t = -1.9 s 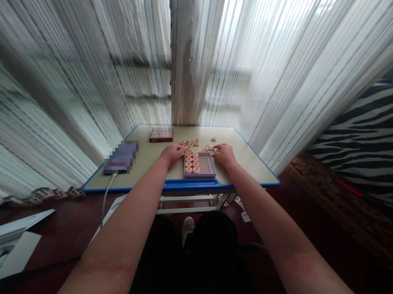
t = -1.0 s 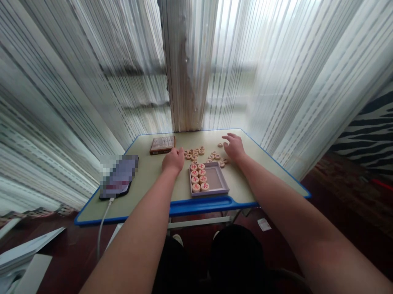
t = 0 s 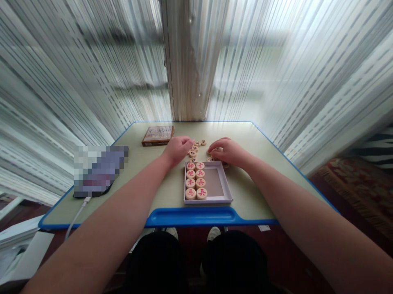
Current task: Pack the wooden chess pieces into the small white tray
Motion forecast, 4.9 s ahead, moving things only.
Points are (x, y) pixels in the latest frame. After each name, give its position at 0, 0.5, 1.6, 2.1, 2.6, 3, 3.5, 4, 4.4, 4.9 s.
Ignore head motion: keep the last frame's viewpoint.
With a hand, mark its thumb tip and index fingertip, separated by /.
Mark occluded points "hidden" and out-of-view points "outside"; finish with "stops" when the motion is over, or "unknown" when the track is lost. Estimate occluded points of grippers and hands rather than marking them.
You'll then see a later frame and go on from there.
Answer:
small white tray: (208, 182) (208, 182) (208, 182) (208, 182) (207, 183) (201, 187) (197, 185) stops
round wooden chess piece with red character: (200, 165) (200, 165) (200, 165) (200, 165) (200, 165) (200, 165) (200, 165) (195, 172) (184, 171) (183, 170)
left hand: (194, 140)/(187, 150) (192, 145)/(186, 150) (186, 148)/(196, 146) (179, 147)/(191, 143) (187, 144)/(192, 141) (190, 146)/(189, 146) (193, 157)/(197, 146) (183, 167)/(194, 149) (183, 165)/(194, 152) (181, 149)/(188, 142)
right hand: (211, 152)/(208, 153) (214, 150)/(211, 147) (218, 143)/(210, 135) (221, 145)/(220, 148) (212, 163)/(213, 164) (206, 165)/(207, 165) (206, 165)/(205, 163) (202, 174)/(200, 169) (200, 170)/(196, 166) (196, 169)/(192, 165)

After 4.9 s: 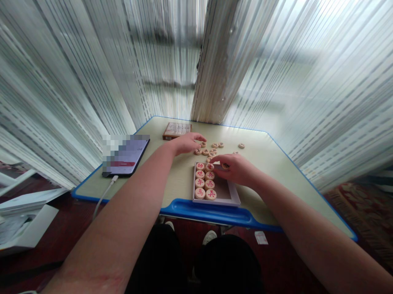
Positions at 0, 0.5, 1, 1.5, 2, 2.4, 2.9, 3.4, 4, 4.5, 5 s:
round wooden chess piece with dark character: hidden hidden hidden hidden (225, 152) (226, 155) (224, 169) stops
round wooden chess piece with dark character: hidden hidden hidden hidden hidden hidden hidden (236, 146) (234, 151) (232, 162) (233, 164)
left hand: (201, 148)/(207, 143) (203, 144)/(207, 144) (206, 146)/(205, 144) (207, 144)/(205, 133) (225, 157)/(227, 145) (226, 161)/(227, 154) (223, 172)/(225, 170) stops
right hand: (215, 169)/(210, 165) (219, 166)/(214, 161) (216, 169)/(215, 169) (219, 158)/(217, 158) (226, 148)/(226, 154) (226, 151)/(231, 156) (237, 146)/(236, 142) (233, 150)/(229, 142) (233, 156)/(230, 147) (231, 167)/(232, 162) (230, 169)/(234, 163)

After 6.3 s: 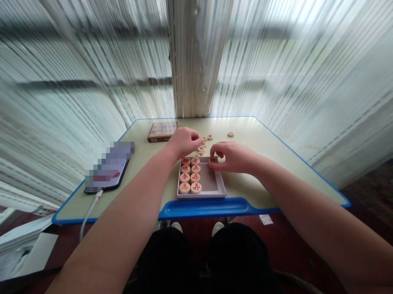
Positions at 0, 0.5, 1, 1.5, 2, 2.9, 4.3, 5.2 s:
round wooden chess piece with dark character: hidden hidden hidden (217, 145) (213, 137) (210, 133) (211, 173) (214, 170)
left hand: (203, 140)/(199, 145) (198, 146)/(196, 145) (192, 141)/(198, 141) (203, 145)/(203, 148) (207, 143)/(203, 143) (212, 141)/(211, 132) (215, 175)/(209, 171) (213, 172)/(212, 172)
right hand: (213, 165)/(212, 159) (229, 138)/(226, 139) (216, 139)/(213, 136) (217, 146)/(215, 145) (213, 136)/(214, 133) (212, 138)/(213, 134) (238, 116)/(236, 125) (230, 123)/(228, 133)

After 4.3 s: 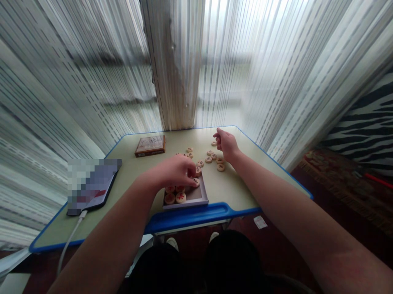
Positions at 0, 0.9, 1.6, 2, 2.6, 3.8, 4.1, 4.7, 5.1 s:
round wooden chess piece with dark character: hidden hidden hidden hidden hidden (198, 157) (197, 158) (198, 174) (197, 175)
left hand: (198, 183)/(193, 179) (196, 181)/(196, 180) (181, 146)/(179, 150) (175, 157)/(181, 153) (174, 152)/(178, 149) (183, 166)/(183, 168) stops
right hand: (217, 127)/(215, 135) (210, 134)/(210, 142) (220, 146)/(215, 143) (217, 168)/(208, 160) (195, 160)/(191, 159) (196, 161)/(193, 157) (197, 163)/(193, 157) (199, 180)/(194, 176) (199, 180)/(193, 177)

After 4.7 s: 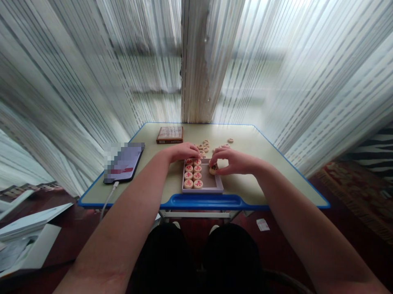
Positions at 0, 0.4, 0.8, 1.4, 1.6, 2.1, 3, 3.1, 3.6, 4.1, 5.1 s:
round wooden chess piece with dark character: hidden hidden hidden hidden hidden hidden hidden hidden (216, 148) (218, 140) (221, 137)
left hand: (201, 157)/(200, 159) (200, 157)/(200, 159) (200, 157)/(200, 159) (200, 158)/(200, 159) (200, 157)/(200, 158) (189, 144)/(196, 140) (195, 148)/(197, 147) (195, 148)/(197, 147) (192, 148)/(197, 144) (193, 149)/(198, 145) (210, 137)/(207, 139)
right hand: (215, 172)/(211, 168) (215, 172)/(210, 169) (212, 171)/(210, 169) (212, 171)/(210, 169) (213, 169)/(211, 167) (215, 149)/(206, 149) (211, 154)/(209, 152) (211, 155)/(210, 151) (214, 153)/(214, 149) (215, 143)/(219, 149) (214, 142)/(221, 137)

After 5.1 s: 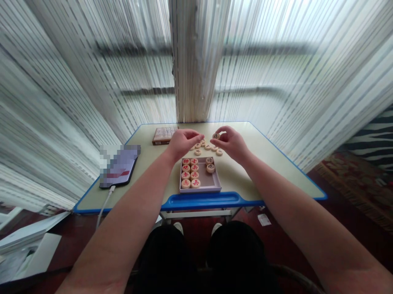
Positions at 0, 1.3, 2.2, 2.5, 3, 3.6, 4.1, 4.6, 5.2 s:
round wooden chess piece with dark character: (217, 136) (211, 136) (204, 138) (207, 169) (200, 165) (210, 177) stops
left hand: (205, 136)/(204, 138) (212, 142)/(210, 136) (209, 143)/(205, 132) (209, 176)/(209, 169) (204, 172)/(205, 158) (213, 183)/(209, 180) (211, 182)/(211, 180) (217, 180)/(215, 181) (211, 177)/(209, 177)
right hand: (210, 141)/(217, 135) (210, 139)/(210, 138) (231, 123)/(227, 131) (227, 131)/(225, 139) (229, 148)/(224, 146) (240, 153)/(235, 154) (237, 155)/(232, 156) (238, 154)/(233, 155) (236, 151)/(230, 159)

